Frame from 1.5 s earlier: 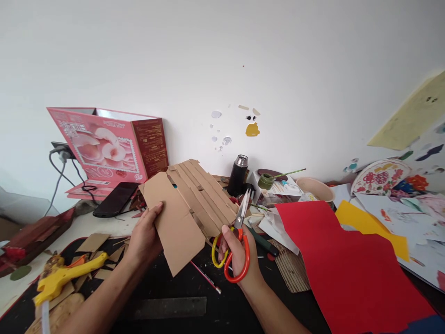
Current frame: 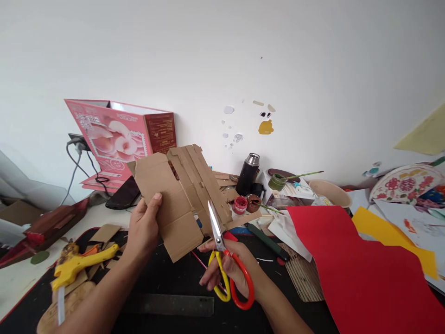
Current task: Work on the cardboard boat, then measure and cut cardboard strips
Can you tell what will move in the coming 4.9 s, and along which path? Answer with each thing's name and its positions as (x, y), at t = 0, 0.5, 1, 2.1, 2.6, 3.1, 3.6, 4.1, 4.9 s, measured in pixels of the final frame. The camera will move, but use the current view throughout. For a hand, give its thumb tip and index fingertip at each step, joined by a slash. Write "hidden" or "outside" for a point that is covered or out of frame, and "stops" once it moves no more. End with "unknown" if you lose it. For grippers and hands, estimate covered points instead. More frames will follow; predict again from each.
red and yellow handled scissors: (224, 258) (217, 262) (215, 266) stops
plain brown cardboard panel: (168, 206) (169, 209) (171, 211) (176, 215) (174, 219) (178, 221) stops
creased brown cardboard piece: (200, 187) (204, 191) (208, 196) (215, 199) (208, 204) (211, 204) (213, 204) stops
left hand: (164, 192)/(161, 194) (166, 194)/(161, 197) (167, 195)/(162, 199) (176, 202)/(171, 206) (173, 200)/(169, 199) unknown
right hand: (225, 256)/(199, 251) (211, 258)/(194, 260) (202, 265)/(201, 264) (194, 264)/(200, 272) (191, 268)/(206, 279) (196, 260)/(209, 274) (194, 260)/(209, 273) (190, 265)/(203, 270) (196, 258)/(209, 274)

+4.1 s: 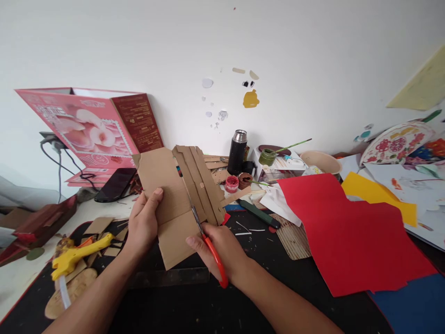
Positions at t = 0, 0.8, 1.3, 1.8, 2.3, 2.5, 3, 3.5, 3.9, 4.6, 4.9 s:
right hand: (181, 242)/(196, 246) (187, 236)/(202, 248) (187, 235)/(203, 248) (179, 250)/(202, 247) (181, 246)/(196, 245) (181, 249)/(196, 245) (182, 247)/(197, 244) (187, 233)/(202, 246) (187, 234)/(205, 246) (184, 241)/(200, 247) (178, 261)/(197, 243)

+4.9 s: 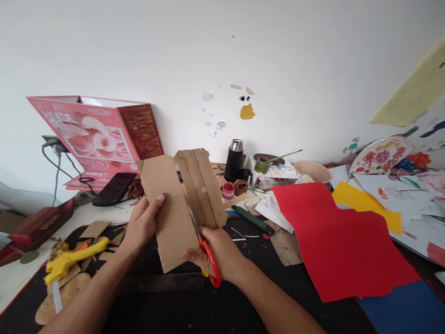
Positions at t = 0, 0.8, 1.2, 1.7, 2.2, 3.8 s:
plain brown cardboard panel: (169, 212) (178, 221) (179, 220) (178, 218) (177, 222) (175, 222)
creased brown cardboard piece: (202, 188) (211, 194) stops
left hand: (167, 193)/(165, 196) (180, 201)/(178, 203) (180, 199)/(178, 203) stops
right hand: (173, 264)/(192, 248) (180, 247)/(199, 250) (182, 242)/(193, 248) (183, 239)/(195, 251) (178, 248)/(188, 246) unknown

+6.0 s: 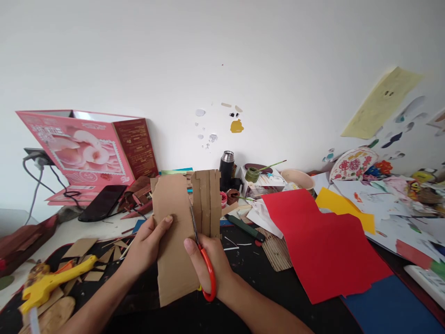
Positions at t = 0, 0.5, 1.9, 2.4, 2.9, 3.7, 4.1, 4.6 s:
red and yellow handled scissors: hidden (202, 252) (197, 248) (213, 232) (205, 243) (202, 246) (214, 243) (255, 252)
plain brown cardboard panel: (175, 239) (175, 240) (144, 221) (153, 220) (154, 240) (158, 238) (155, 234) (156, 224)
creased brown cardboard piece: (207, 204) (207, 205) (180, 227) stops
left hand: (176, 214)/(168, 227) (176, 215)/(166, 229) (140, 202)/(137, 204) (152, 202)/(150, 202) (166, 217)/(166, 221) (171, 217)/(171, 223) (168, 215)/(162, 223) (165, 209)/(164, 210)

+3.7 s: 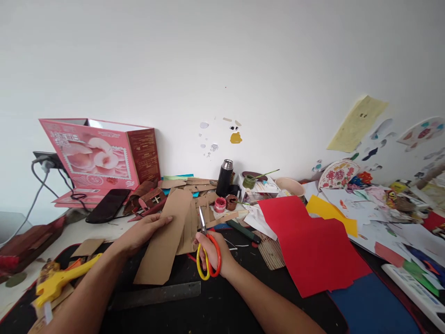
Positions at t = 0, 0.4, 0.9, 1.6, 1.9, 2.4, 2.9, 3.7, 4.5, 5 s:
red and yellow handled scissors: (206, 243) (218, 239) (252, 248) (259, 266) (257, 256) (253, 259) (261, 281) (251, 260) (249, 256) (206, 235)
plain brown cardboard panel: (165, 237) (162, 233) (163, 224) (165, 225) (165, 225) (166, 225) (170, 227) (172, 226) (169, 229) (184, 239)
left hand: (178, 217)/(177, 224) (175, 216)/(168, 224) (173, 210)/(170, 212) (176, 210)/(171, 213) (176, 210)/(171, 213) (173, 209)/(171, 213) (179, 211)/(177, 216) (178, 207)/(176, 213) (178, 208)/(173, 211) (186, 220)/(189, 228)
right hand: (196, 230)/(194, 244) (208, 228)/(205, 241) (236, 244)/(243, 254) (243, 269)/(252, 260) (243, 259)/(253, 255) (255, 265)/(250, 255) (217, 245)/(216, 251) (252, 262)/(251, 253) (248, 267)/(245, 260) (201, 226)/(193, 228)

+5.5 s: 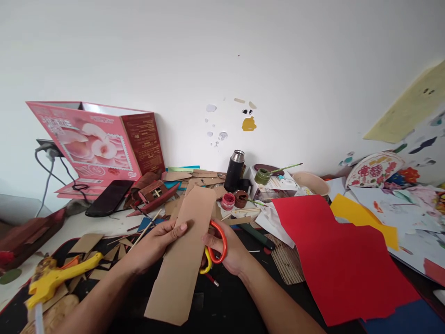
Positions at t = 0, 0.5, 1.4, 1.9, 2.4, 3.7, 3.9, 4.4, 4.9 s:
red and yellow handled scissors: (213, 244) (216, 244) (219, 236) (223, 239) (222, 239) (223, 242) stops
plain brown cardboard panel: (184, 252) (183, 238) (173, 237) (188, 248) (191, 258) (198, 263) stops
left hand: (191, 225)/(194, 232) (188, 221)/(191, 234) (171, 208)/(174, 211) (189, 221)/(192, 226) (193, 228)/(192, 231) (198, 237)/(194, 242) (200, 237)/(198, 241) stops
right hand: (201, 236)/(199, 226) (210, 229)/(202, 234) (221, 221)/(192, 228) (213, 225)/(201, 235) (206, 231)/(198, 234) (207, 228)/(202, 239) (205, 228)/(205, 242) (205, 226)/(203, 241) (209, 224)/(205, 243)

